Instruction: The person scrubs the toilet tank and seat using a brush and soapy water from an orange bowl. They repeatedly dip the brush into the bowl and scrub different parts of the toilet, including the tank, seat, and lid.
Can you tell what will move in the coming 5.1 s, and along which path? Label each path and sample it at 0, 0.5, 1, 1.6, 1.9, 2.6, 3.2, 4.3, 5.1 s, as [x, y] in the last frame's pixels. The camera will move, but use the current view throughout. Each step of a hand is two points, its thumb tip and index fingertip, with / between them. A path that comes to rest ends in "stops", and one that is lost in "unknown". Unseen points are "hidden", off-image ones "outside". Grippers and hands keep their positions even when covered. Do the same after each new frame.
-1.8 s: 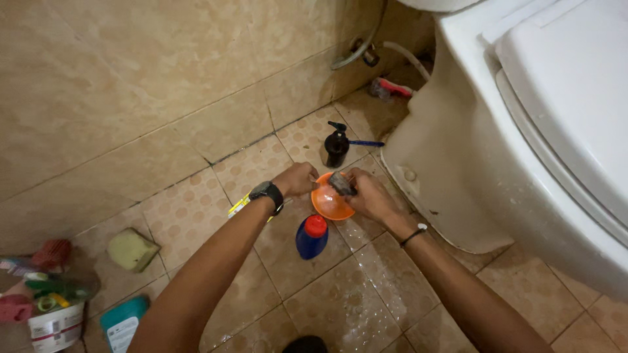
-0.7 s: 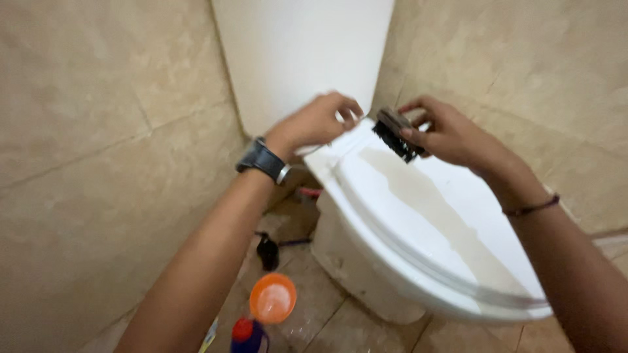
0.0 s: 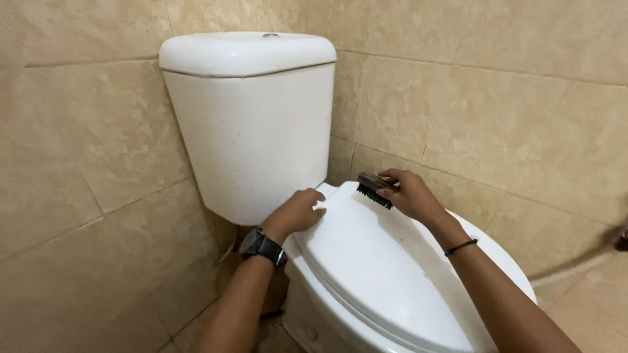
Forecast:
dark scrub brush with black bristles: [377, 189] [351, 185] [357, 191] [358, 185] [358, 174] [356, 181] [360, 182] [363, 178] [348, 190]
left hand: [324, 210]/[322, 198] [332, 214]/[321, 201] [336, 228]/[313, 221] [339, 227]/[315, 221] [339, 228]/[316, 222] [340, 226]/[318, 220] [339, 229]/[316, 220] [339, 231]/[315, 224] [332, 193]/[317, 220]
right hand: [379, 191]/[380, 174] [367, 190]/[358, 178] [370, 191]/[358, 177] [367, 188]/[355, 175] [362, 177]/[360, 169] [362, 186]/[351, 166] [367, 185]/[356, 168] [367, 183]/[360, 165] [355, 194]/[345, 174]

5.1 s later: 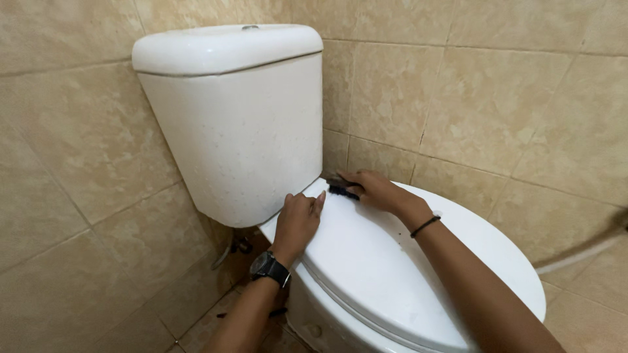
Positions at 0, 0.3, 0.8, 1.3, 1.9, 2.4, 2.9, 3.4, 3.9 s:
dark scrub brush with black bristles: [344, 187] [359, 189] [350, 184] [357, 178] [360, 174] [366, 177] [371, 184] [361, 191] [354, 185]
left hand: [326, 194]/[313, 222] [322, 189]/[313, 214] [322, 195]/[316, 209] stops
right hand: [352, 192]/[341, 171] [363, 194]/[353, 176] [356, 186]/[346, 168] [363, 184]/[354, 168] [363, 181]/[355, 164] [367, 186]/[361, 165] [375, 190]/[366, 174] [368, 198]/[355, 177] [362, 191]/[352, 170]

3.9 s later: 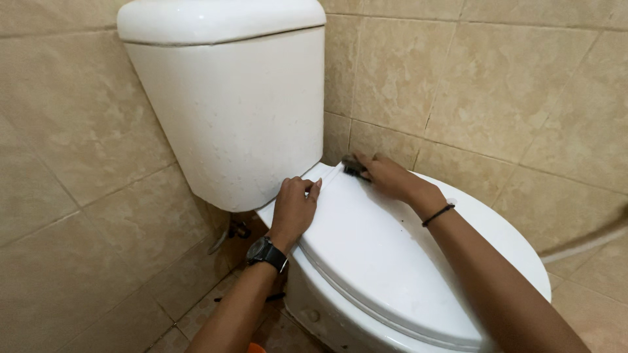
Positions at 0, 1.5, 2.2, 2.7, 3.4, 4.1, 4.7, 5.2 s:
dark scrub brush with black bristles: [356, 170] [371, 165] [365, 172] [355, 176] [367, 177] [372, 172] [359, 173] [358, 178]
right hand: [364, 176]/[354, 154] [380, 169]/[377, 154] [375, 176]/[376, 171] [364, 181]/[353, 162] [375, 184]/[361, 162] [378, 180]/[369, 158] [362, 179]/[353, 161] [364, 184]/[353, 167]

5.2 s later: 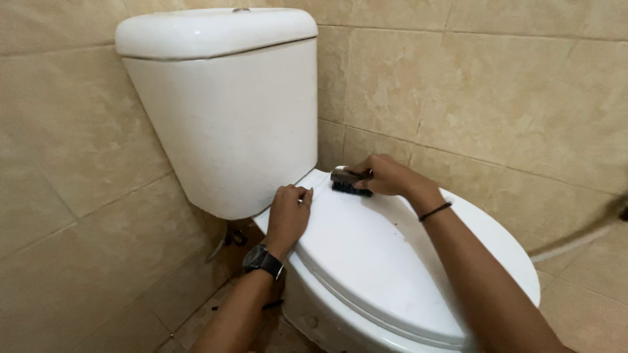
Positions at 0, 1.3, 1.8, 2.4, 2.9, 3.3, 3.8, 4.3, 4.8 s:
dark scrub brush with black bristles: [350, 181] [350, 172] [343, 183] [353, 178] [359, 179] [358, 168] [357, 167] stops
right hand: [357, 188]/[345, 171] [360, 179]/[349, 160] [354, 187]/[341, 170] [362, 183]/[352, 166] [368, 184]/[358, 168] [366, 177]/[357, 158] [366, 175]/[358, 156] [358, 178]/[349, 156] [365, 172]/[354, 155]

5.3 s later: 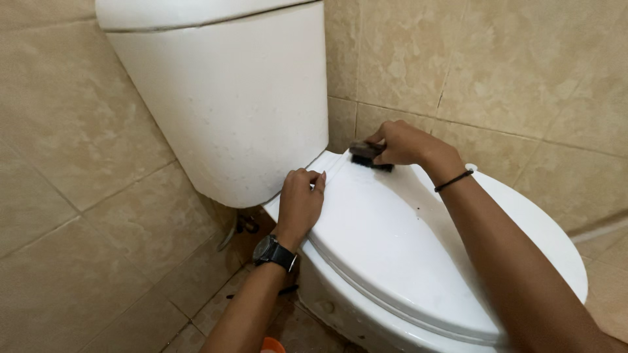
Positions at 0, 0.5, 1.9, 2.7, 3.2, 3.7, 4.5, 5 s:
dark scrub brush with black bristles: [370, 156] [370, 157] [344, 185] [344, 190] [332, 210] [319, 197] [324, 208] [336, 183]
left hand: [324, 175]/[321, 180] [325, 175]/[322, 181] [321, 182]/[315, 180] [317, 240]/[306, 189] stops
right hand: [378, 161]/[366, 144] [378, 162]/[369, 149] [351, 197]/[340, 170] [347, 200]/[331, 168] [352, 221]/[322, 189] [336, 210]/[310, 179] [341, 218]/[315, 186] [344, 189]/[324, 160]

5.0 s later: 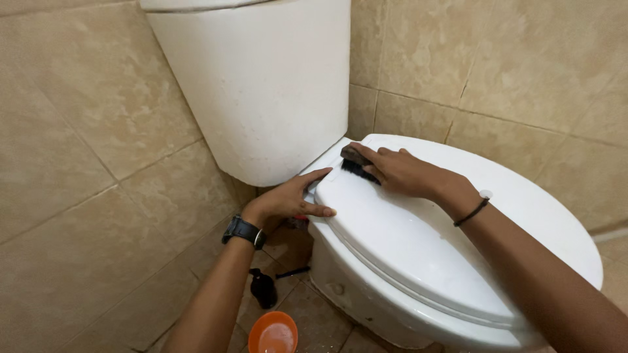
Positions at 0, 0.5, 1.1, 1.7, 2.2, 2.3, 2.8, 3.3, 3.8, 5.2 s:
dark scrub brush with black bristles: [359, 165] [354, 173] [336, 181] [324, 203] [329, 209] [334, 215] [319, 198] [311, 193] [338, 206] [343, 196]
left hand: [333, 218]/[330, 170] [332, 221]/[331, 170] [323, 231]/[332, 177] [297, 212]/[332, 174] [293, 210]/[331, 175] [293, 211]/[330, 175] [297, 213]/[330, 175] stops
right hand: [366, 170]/[349, 141] [366, 180]/[346, 154] [352, 188]/[327, 162] [354, 209]/[316, 190] [354, 216]/[323, 203] [356, 224]/[327, 208] [346, 207]/[308, 190] [341, 204]/[305, 183] [346, 212]/[318, 202] [363, 203]/[344, 185]

